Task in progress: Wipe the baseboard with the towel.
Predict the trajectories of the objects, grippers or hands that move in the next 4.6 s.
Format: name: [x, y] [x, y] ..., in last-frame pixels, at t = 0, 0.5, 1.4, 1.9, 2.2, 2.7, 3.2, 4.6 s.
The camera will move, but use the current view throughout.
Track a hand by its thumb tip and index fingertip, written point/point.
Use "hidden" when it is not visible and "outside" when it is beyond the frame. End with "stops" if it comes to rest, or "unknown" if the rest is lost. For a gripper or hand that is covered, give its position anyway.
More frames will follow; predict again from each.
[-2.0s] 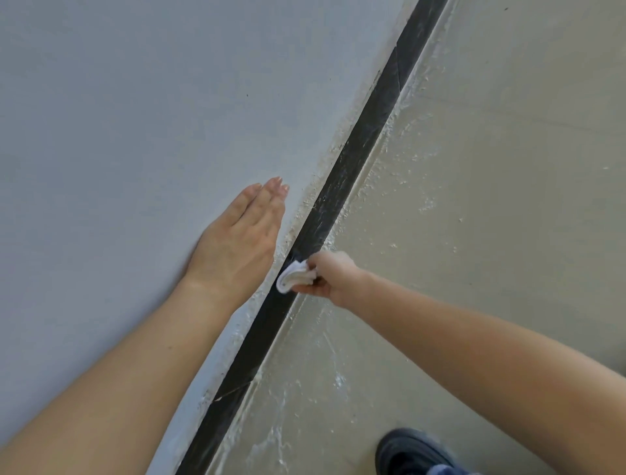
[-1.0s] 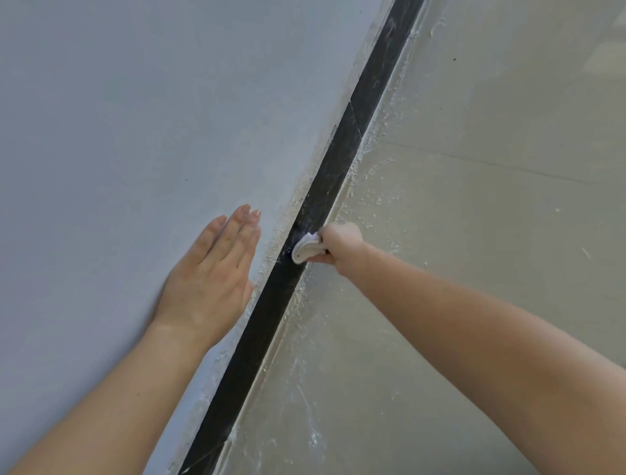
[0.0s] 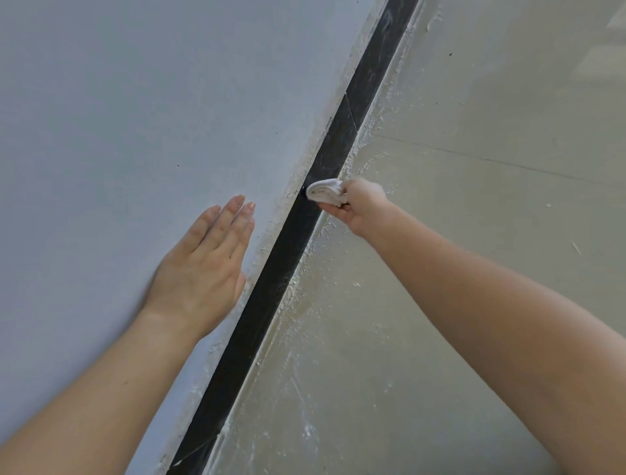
folded white towel: [326, 192] [282, 278] [274, 295] [320, 243] [305, 197] [324, 220] [339, 161] [337, 158]
left hand: [247, 258]/[249, 208] [245, 258]/[249, 204] [245, 260]/[245, 209] [253, 251]/[248, 207] [275, 208]/[272, 163] [292, 147]/[309, 108] [292, 137]/[312, 110] [300, 144]/[321, 91]
right hand: [334, 190]/[328, 190] [292, 266]/[287, 272] [287, 279]/[281, 280] [329, 231]/[331, 232] [314, 186]/[310, 187] [331, 202]/[328, 212] [351, 149]/[349, 153] [345, 159]/[343, 153]

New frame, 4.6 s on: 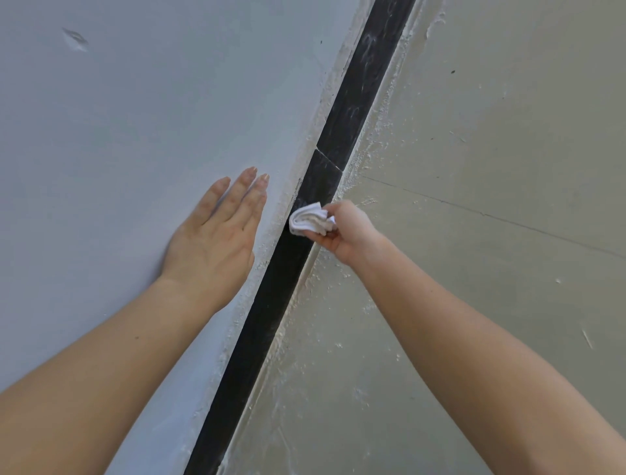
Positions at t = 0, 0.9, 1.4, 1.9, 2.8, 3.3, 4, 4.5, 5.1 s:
folded white towel: [310, 220] [340, 184] [345, 156] [379, 109] [371, 115] [329, 167] [364, 127] [360, 126] [391, 123]
left hand: [255, 232]/[270, 178] [251, 237]/[260, 182] [255, 239]/[276, 182] [282, 152]/[282, 72] outside outside outside outside outside
right hand: [320, 220]/[316, 215] [355, 165]/[352, 173] [361, 145]/[362, 149] [391, 91]/[382, 89] [373, 104]/[376, 107] [338, 159]/[342, 158] [373, 108]/[374, 117] [375, 108]/[372, 115] [391, 105]/[394, 111]

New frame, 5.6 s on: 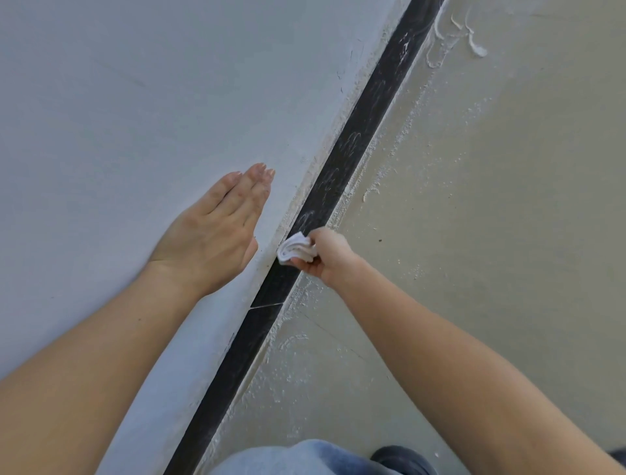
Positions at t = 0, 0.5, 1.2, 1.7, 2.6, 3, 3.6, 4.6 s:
folded white towel: [295, 250] [343, 222] [362, 160] [274, 319] [383, 210] [338, 227] [391, 112] [400, 108]
left hand: [257, 222]/[266, 168] [257, 221]/[263, 169] [257, 220]/[264, 170] [261, 219]/[264, 167] [268, 189]/[270, 149] [294, 184]/[290, 133] [274, 190]/[289, 134] [270, 189]/[291, 132]
right hand: [305, 244]/[295, 245] [353, 210]/[349, 213] [372, 160]/[370, 152] [279, 308]/[284, 305] [370, 188]/[378, 194] [341, 211]/[345, 215] [400, 103]/[393, 110] [411, 95]/[404, 103]

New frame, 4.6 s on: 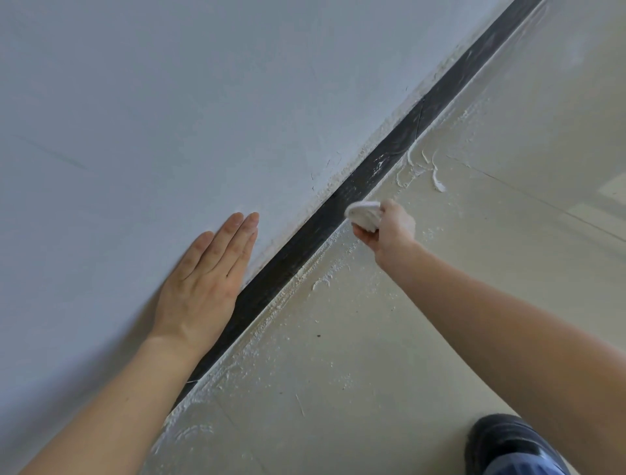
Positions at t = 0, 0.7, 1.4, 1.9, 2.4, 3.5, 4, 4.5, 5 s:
folded white towel: [364, 215] [369, 192] [337, 199] [354, 217] [398, 159] [431, 153] [489, 191] [554, 63] [455, 103]
left hand: [214, 267]/[249, 220] [250, 262]/[263, 212] [311, 171]/[316, 140] [313, 176]/[326, 139] [313, 174]/[333, 133] [318, 178]/[327, 139] [371, 158]/[381, 114] [445, 15]/outside [454, 9]/outside
right hand: [376, 208]/[369, 211] [382, 192]/[372, 190] [346, 199]/[332, 196] [362, 208]/[358, 212] [409, 152]/[404, 153] [442, 144]/[430, 145] [495, 177]/[485, 180] [565, 54]/[569, 56] [464, 87]/[455, 106]

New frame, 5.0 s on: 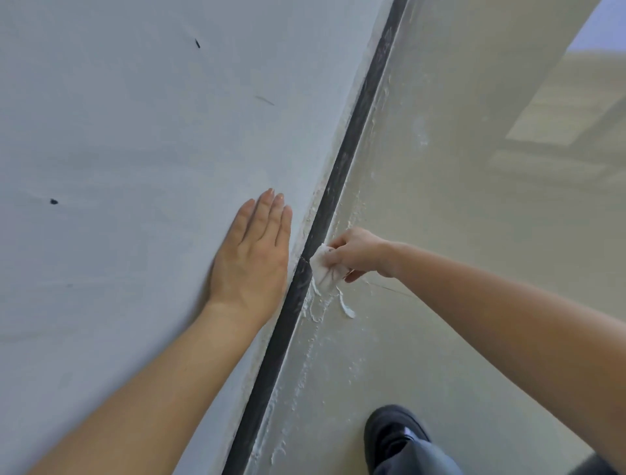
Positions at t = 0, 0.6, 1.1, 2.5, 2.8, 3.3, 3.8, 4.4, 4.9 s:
folded white towel: [327, 269] [305, 341] [306, 276] [290, 319] [324, 223] [357, 229] [304, 303] [339, 199] [320, 252]
left hand: [281, 249]/[287, 195] [299, 215]/[303, 173] [291, 215]/[302, 174] [282, 227]/[283, 189] [289, 226]/[289, 188] [303, 211]/[306, 173] [304, 198]/[303, 178] [302, 197]/[305, 170] [308, 190]/[307, 176]
right hand: [328, 257]/[329, 266] [308, 326]/[305, 332] [316, 269]/[312, 267] [299, 309]/[293, 313] [330, 219]/[325, 219] [358, 213]/[358, 224] [310, 287]/[308, 295] [347, 189]/[341, 194] [325, 240]/[322, 248]

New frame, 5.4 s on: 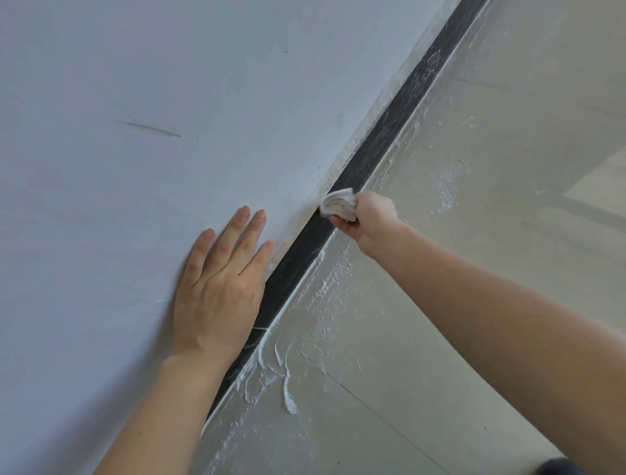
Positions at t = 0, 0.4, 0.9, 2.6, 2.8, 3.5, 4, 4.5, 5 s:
folded white towel: [338, 205] [292, 285] [366, 203] [361, 186] [397, 154] [382, 147] [361, 162] [426, 96] [425, 52]
left hand: [256, 257]/[263, 231] [256, 257]/[263, 230] [267, 253]/[280, 226] [297, 196]/[299, 167] [295, 197]/[300, 164] [296, 194]/[299, 165] [324, 164]/[324, 121] [355, 132]/[375, 88] [362, 102]/[379, 47]
right hand: [346, 202]/[342, 199] [301, 273]/[293, 279] [375, 194]/[375, 193] [370, 172]/[370, 172] [407, 153]/[399, 152] [395, 144]/[391, 146] [368, 147]/[361, 151] [434, 81]/[430, 82] [424, 34]/[417, 39]

